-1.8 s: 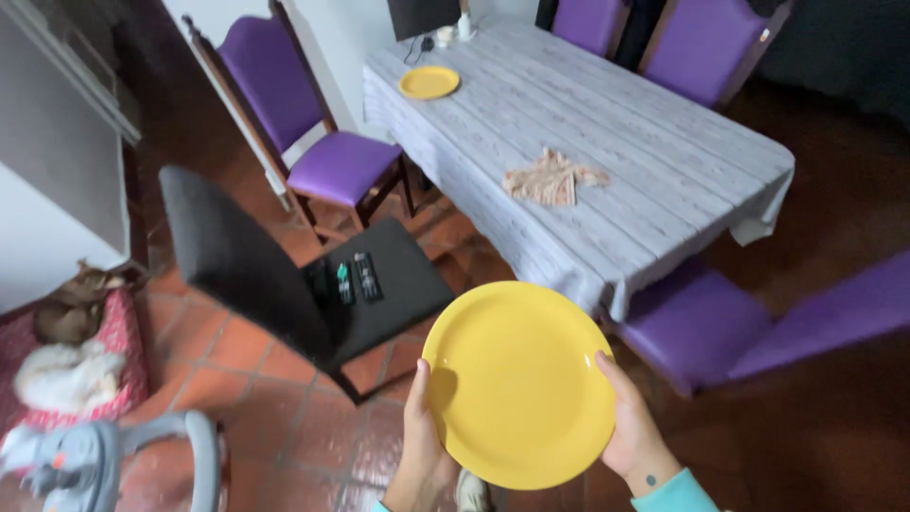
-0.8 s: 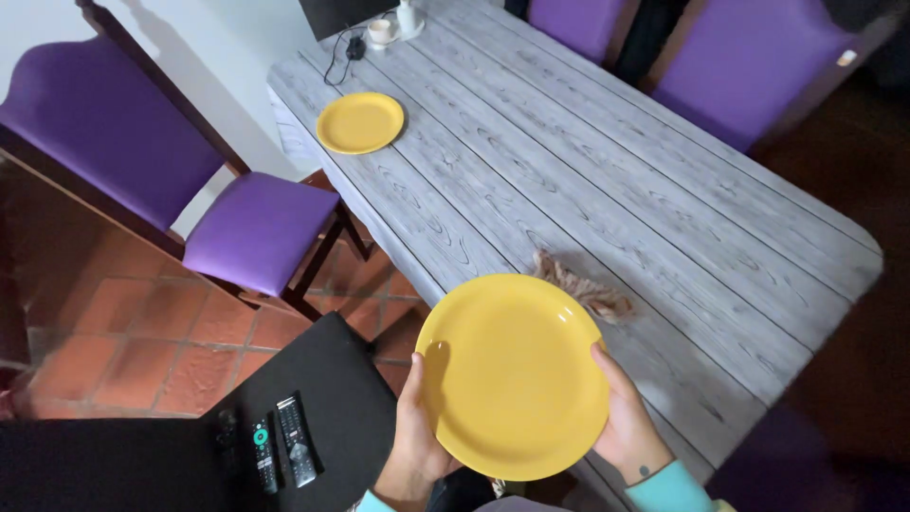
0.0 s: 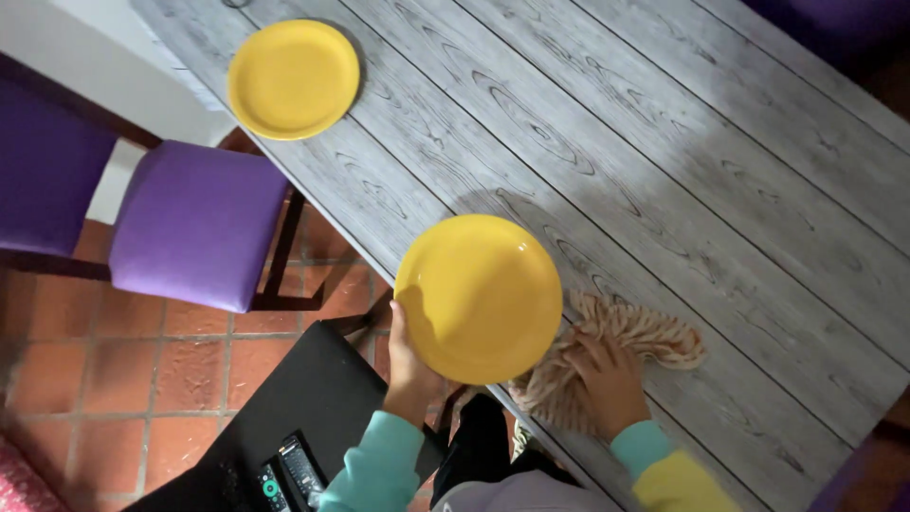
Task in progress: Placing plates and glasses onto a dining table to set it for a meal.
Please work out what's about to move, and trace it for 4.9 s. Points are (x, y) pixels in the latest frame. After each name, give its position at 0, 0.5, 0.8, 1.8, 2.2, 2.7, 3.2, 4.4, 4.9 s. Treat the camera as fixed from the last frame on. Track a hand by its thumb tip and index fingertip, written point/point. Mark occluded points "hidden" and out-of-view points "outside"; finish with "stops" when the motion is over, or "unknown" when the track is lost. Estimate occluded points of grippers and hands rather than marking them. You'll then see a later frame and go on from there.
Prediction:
yellow plate: (478, 299) (499, 285) (499, 282) (513, 291) (513, 291) hidden hidden hidden hidden
beige cloth with orange pattern: (604, 356) (648, 401) (649, 402) (697, 437) outside outside outside hidden hidden
left hand: (394, 305)/(435, 287) (422, 275)/(456, 265) (435, 273)/(445, 272) outside/(730, 438) outside outside outside unknown
right hand: (575, 387)/(568, 352) (627, 432)/(621, 393) (624, 428)/(621, 391) (704, 450)/(706, 429) outside outside outside unknown

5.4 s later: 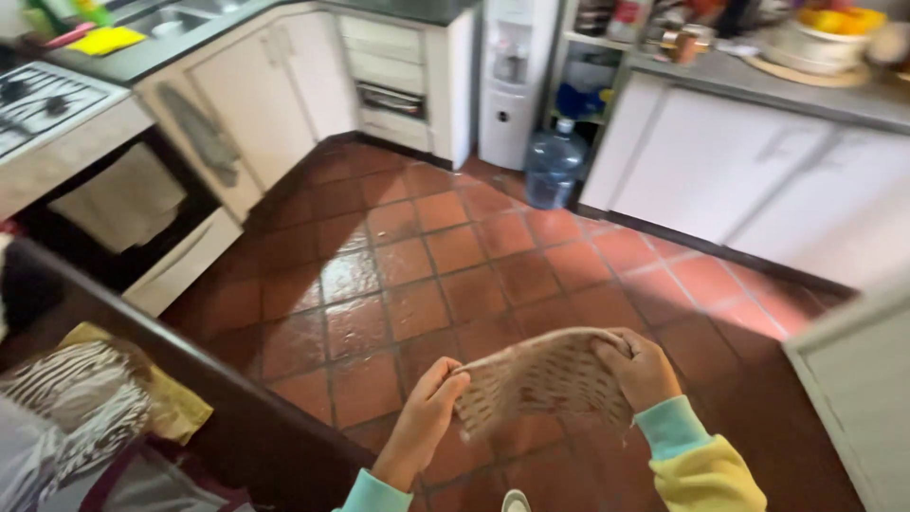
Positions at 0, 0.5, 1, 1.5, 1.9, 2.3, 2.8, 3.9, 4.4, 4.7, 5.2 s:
beige cloth with orange pattern: (543, 377) (378, 249) (228, 225) (170, 226) (124, 243) (51, 312) (59, 302) stops
left hand: (464, 377)/(467, 379) (364, 261)/(366, 253) (217, 230)/(221, 225) (125, 237)/(122, 234) (104, 251)/(89, 262) (28, 311)/(5, 348) (62, 214)/(40, 228) outside outside outside outside
right hand: (595, 351)/(590, 342) (386, 310)/(365, 272) (265, 238)/(246, 240) (160, 217)/(160, 230) (76, 242)/(81, 260) (75, 294)/(40, 309) (114, 225)/(94, 234) (185, 1)/(188, 5) outside outside outside

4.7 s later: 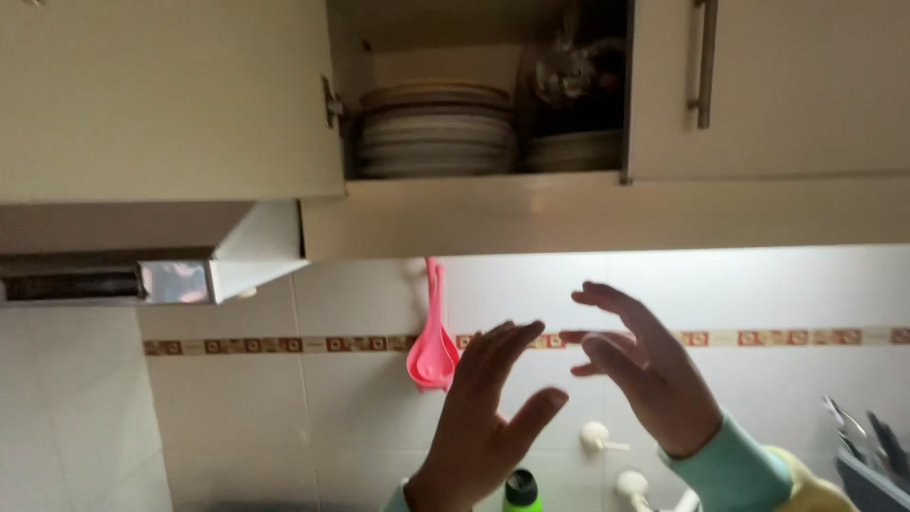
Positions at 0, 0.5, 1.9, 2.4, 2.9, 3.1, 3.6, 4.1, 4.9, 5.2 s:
yellow plate: (434, 91) (474, 84) (491, 11) outside outside hidden hidden hidden hidden hidden
left hand: (562, 401)/(536, 329) (478, 94)/(461, 69) (435, 45)/(412, 23) unknown
right hand: (595, 344)/(589, 287) (486, 155)/(489, 127) (511, 142)/(512, 136) unknown

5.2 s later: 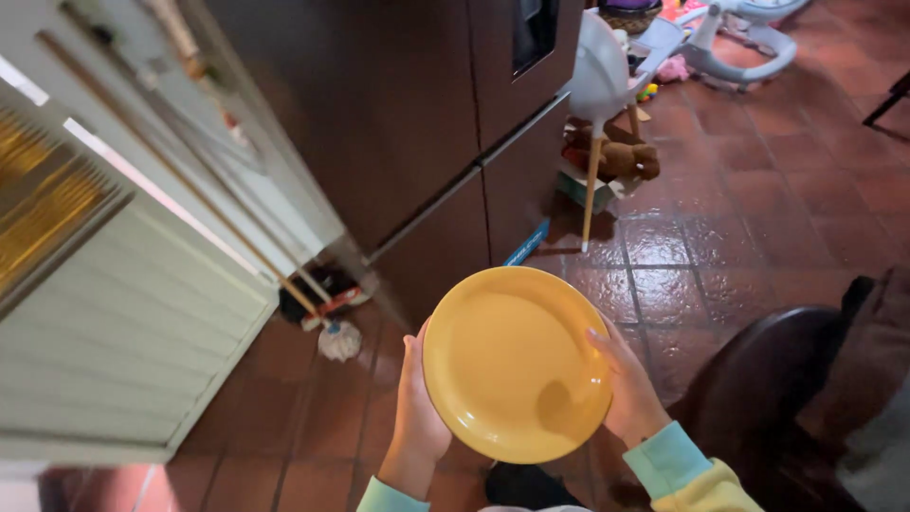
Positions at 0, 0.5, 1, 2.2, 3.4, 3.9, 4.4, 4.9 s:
yellow plate: (518, 364) (599, 243) (718, 165) outside outside outside outside outside
left hand: (407, 338)/(444, 311) (534, 158)/(564, 157) (686, 67)/(714, 72) outside outside outside outside outside
right hand: (591, 332)/(575, 306) (681, 203)/(672, 190) (821, 111)/(817, 107) outside outside outside outside outside

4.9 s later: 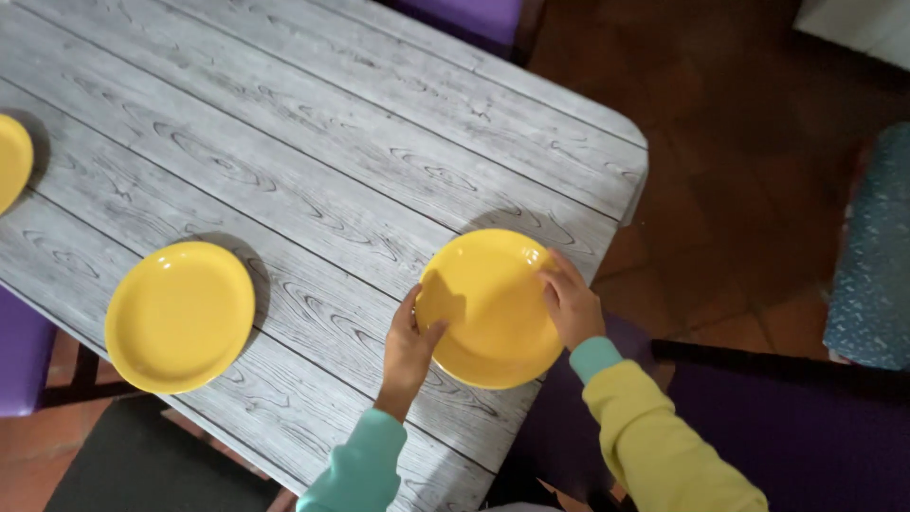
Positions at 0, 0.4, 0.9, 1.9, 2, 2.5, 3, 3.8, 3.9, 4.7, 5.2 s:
yellow plate: (492, 307) (486, 266) (476, 326) (476, 326) (476, 326) hidden hidden hidden hidden hidden hidden
left hand: (445, 324)/(420, 286) (443, 283)/(417, 254) (453, 367)/(426, 319) outside outside unknown
right hand: (547, 287)/(542, 275) (538, 239)/(536, 228) (557, 297)/(554, 274) outside outside unknown

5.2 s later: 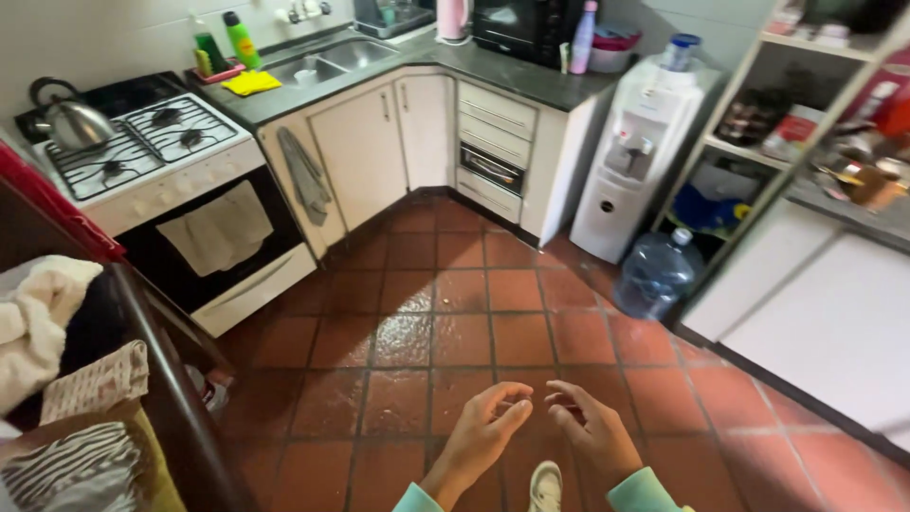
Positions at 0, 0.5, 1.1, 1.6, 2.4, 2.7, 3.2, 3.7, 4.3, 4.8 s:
clear drinking glass: hidden hidden hidden (403, 10) (403, 10) (403, 10) (403, 10) (405, 24) (409, 5) (388, 28)
left hand: (528, 404)/(532, 393) (517, 209)/(516, 208) (471, 117)/(471, 117) (456, 68)/(454, 67) (419, 31)/(417, 32) (404, 21)/(403, 23) (397, 13)/(395, 16) (395, 17)/(393, 26) (401, 16)/(398, 24) (395, 28)/(377, 32)
right hand: (558, 411)/(552, 383) (532, 229)/(524, 216) (482, 125)/(476, 120) (464, 75)/(459, 73) (430, 36)/(426, 35) (414, 27)/(412, 26) (408, 17)/(407, 15) (400, 29)/(404, 22) (413, 4)/(421, 10) (400, 32)/(388, 44)

